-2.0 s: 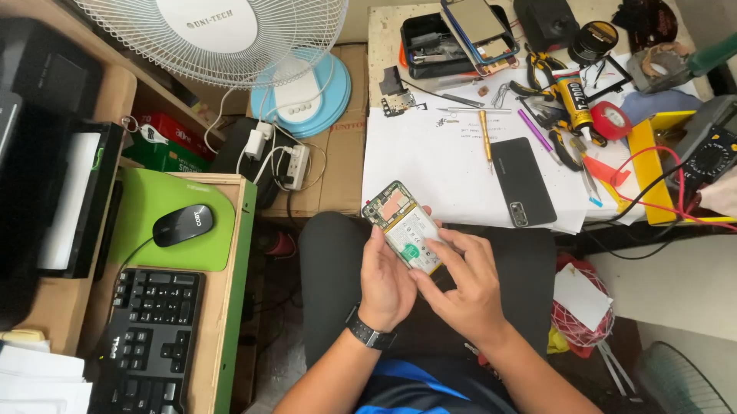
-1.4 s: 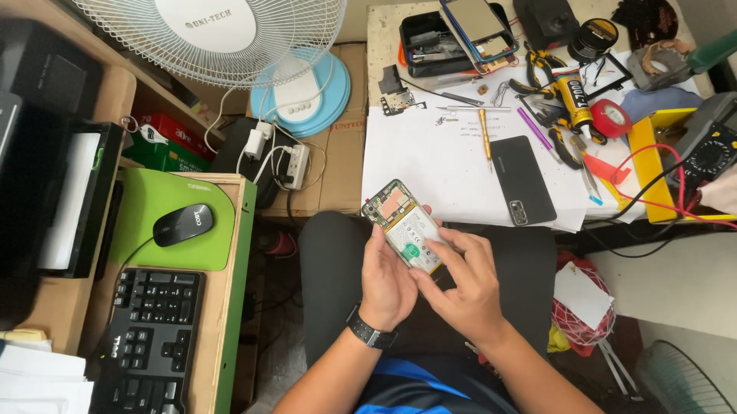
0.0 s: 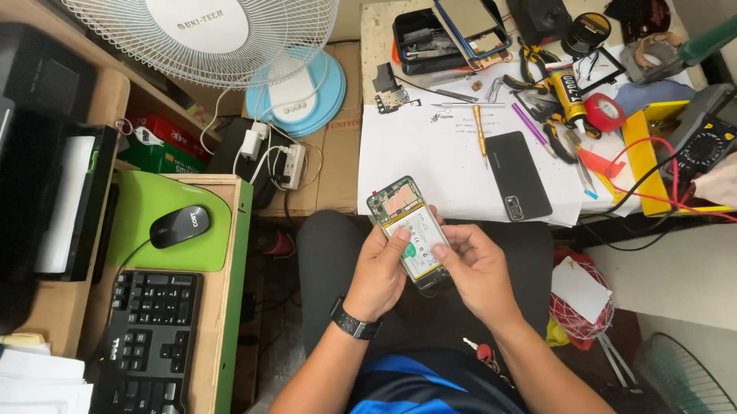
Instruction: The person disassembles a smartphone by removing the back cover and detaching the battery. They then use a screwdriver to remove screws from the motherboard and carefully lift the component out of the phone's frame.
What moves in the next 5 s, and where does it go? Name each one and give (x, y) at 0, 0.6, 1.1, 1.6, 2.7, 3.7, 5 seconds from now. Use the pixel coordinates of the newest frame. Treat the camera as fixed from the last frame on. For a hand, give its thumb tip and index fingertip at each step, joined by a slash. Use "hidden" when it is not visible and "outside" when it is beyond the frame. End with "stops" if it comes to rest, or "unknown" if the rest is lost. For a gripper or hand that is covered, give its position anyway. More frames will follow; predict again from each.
opened smartphone body with battery: (412, 233) (427, 253) (435, 257) (432, 259) (428, 257) (426, 263) (418, 213)
left hand: (410, 223)/(416, 204) (425, 246)/(436, 233) (431, 251)/(439, 240) (428, 254)/(435, 243) (435, 241)/(436, 251) (431, 247)/(431, 257) (416, 242)/(414, 209)
right hand: (427, 248)/(431, 232) (459, 227)/(458, 205) (449, 235)/(458, 204) (445, 239)/(455, 209) (440, 251)/(445, 215) (438, 254)/(444, 221) (445, 235)/(439, 221)

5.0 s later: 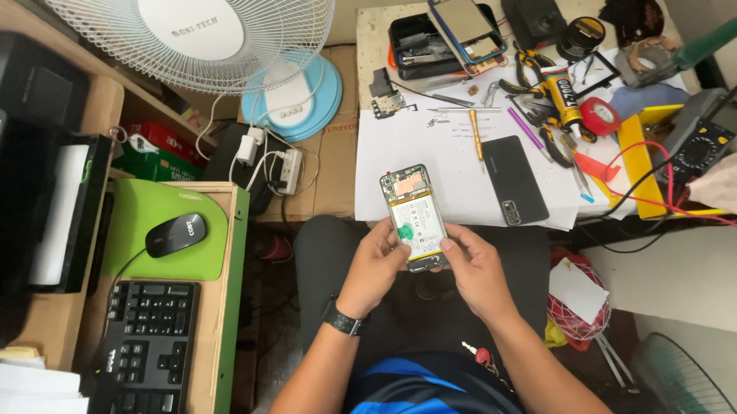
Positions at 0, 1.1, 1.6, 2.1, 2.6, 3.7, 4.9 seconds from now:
opened smartphone body with battery: (416, 219) (421, 220) (418, 211) (412, 185) (418, 191) stops
blue phone midframe with silver panel: (464, 30) (464, 30) (464, 30) (464, 30) (464, 30) (467, 23) (416, 189)
left hand: (414, 248)/(412, 214) (428, 242)/(411, 211) (407, 217)/(411, 196) (392, 180)/(402, 164) (412, 175)/(422, 169) (418, 177)/(425, 165) (386, 215)/(397, 152)
right hand: (443, 240)/(436, 226) (446, 240)/(440, 234) (434, 237)/(430, 226) (464, 200)/(461, 189) (480, 120)/(491, 103) (483, 76)/(518, 39) (446, 215)/(448, 177)

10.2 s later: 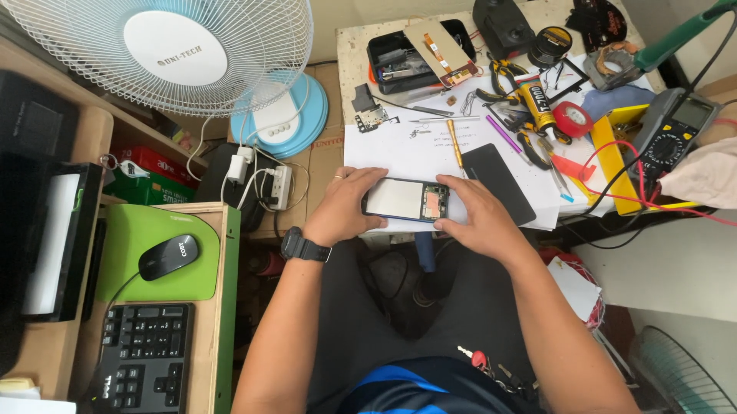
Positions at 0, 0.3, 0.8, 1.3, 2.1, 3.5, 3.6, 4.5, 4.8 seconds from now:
black motherboard cover plate: (370, 110) (370, 110) hidden hidden hidden (362, 105) (360, 105) (366, 87) (416, 127)
thin black cable tie: (405, 107) (405, 107) (405, 107) (405, 107) (405, 107) hidden hidden (369, 96) (394, 106)
left hand: (381, 225)/(385, 174) (381, 226)/(385, 174) (381, 231)/(385, 180) (384, 239)/(381, 186) stops
right hand: (443, 225)/(441, 180) (441, 225)/(439, 179) (441, 228)/(438, 180) (441, 218)/(439, 173) (441, 229)/(431, 183) (365, 132)/(361, 118) (365, 130)/(360, 119) (381, 85)/(372, 81) (452, 117)/(445, 111)

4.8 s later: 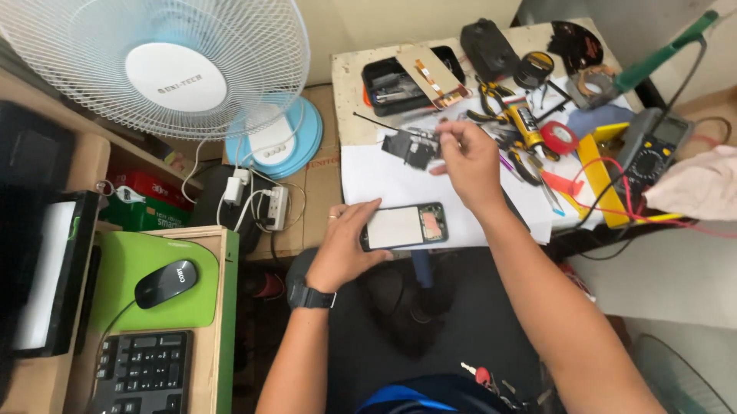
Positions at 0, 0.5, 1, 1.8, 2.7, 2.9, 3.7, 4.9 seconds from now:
blue phone midframe with silver panel: (404, 227) (407, 228) (397, 212) (390, 179) stops
black motherboard cover plate: (412, 147) (443, 196) (456, 205) (423, 225) (424, 210) (426, 212) (427, 224) (425, 226)
left hand: (386, 259)/(379, 201) (388, 260)/(382, 203) (390, 244)/(373, 194) (385, 206)/(363, 167) (416, 222)/(420, 197) (413, 221)/(420, 198) (403, 218)/(402, 195) (400, 226)/(398, 209)
right hand: (447, 137)/(439, 131) (480, 189)/(468, 181) (491, 196)/(482, 185) (450, 206)/(435, 205) (444, 204)/(437, 191) (439, 224)/(436, 194) (433, 244)/(428, 205) (436, 246)/(428, 213)

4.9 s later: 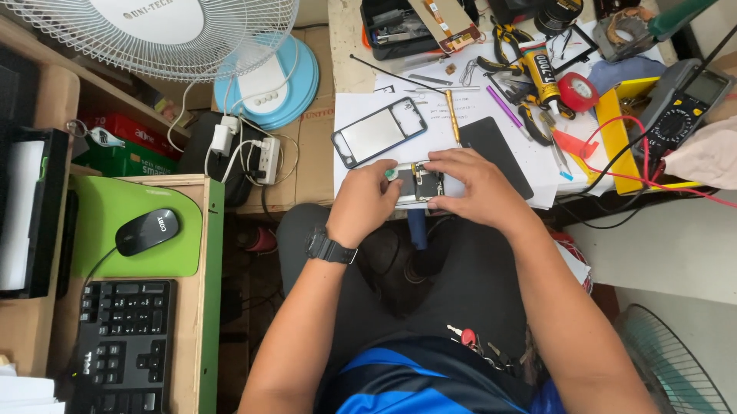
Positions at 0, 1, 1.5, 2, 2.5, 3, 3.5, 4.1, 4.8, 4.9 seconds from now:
black motherboard cover plate: (421, 183) (422, 181) (422, 181) (422, 181) (422, 181) (422, 181) (422, 180) (424, 176) (414, 199) (414, 199)
left hand: (394, 183)/(393, 164) (398, 185)/(395, 165) (398, 185)/(394, 163) (397, 186)/(395, 164) (396, 185)/(394, 165) (398, 185)/(395, 164) (402, 188)/(399, 163) (412, 181)/(389, 146) (431, 200)/(418, 162) (432, 200)/(419, 161)
right hand: (431, 204)/(425, 169) (475, 158)/(447, 138) (461, 165)/(458, 139) (456, 156)/(448, 150) (464, 150)/(460, 140) (459, 165)/(450, 144) (446, 175)/(447, 174) (454, 172)/(455, 175) (445, 187)/(434, 197) (448, 185)/(436, 192)

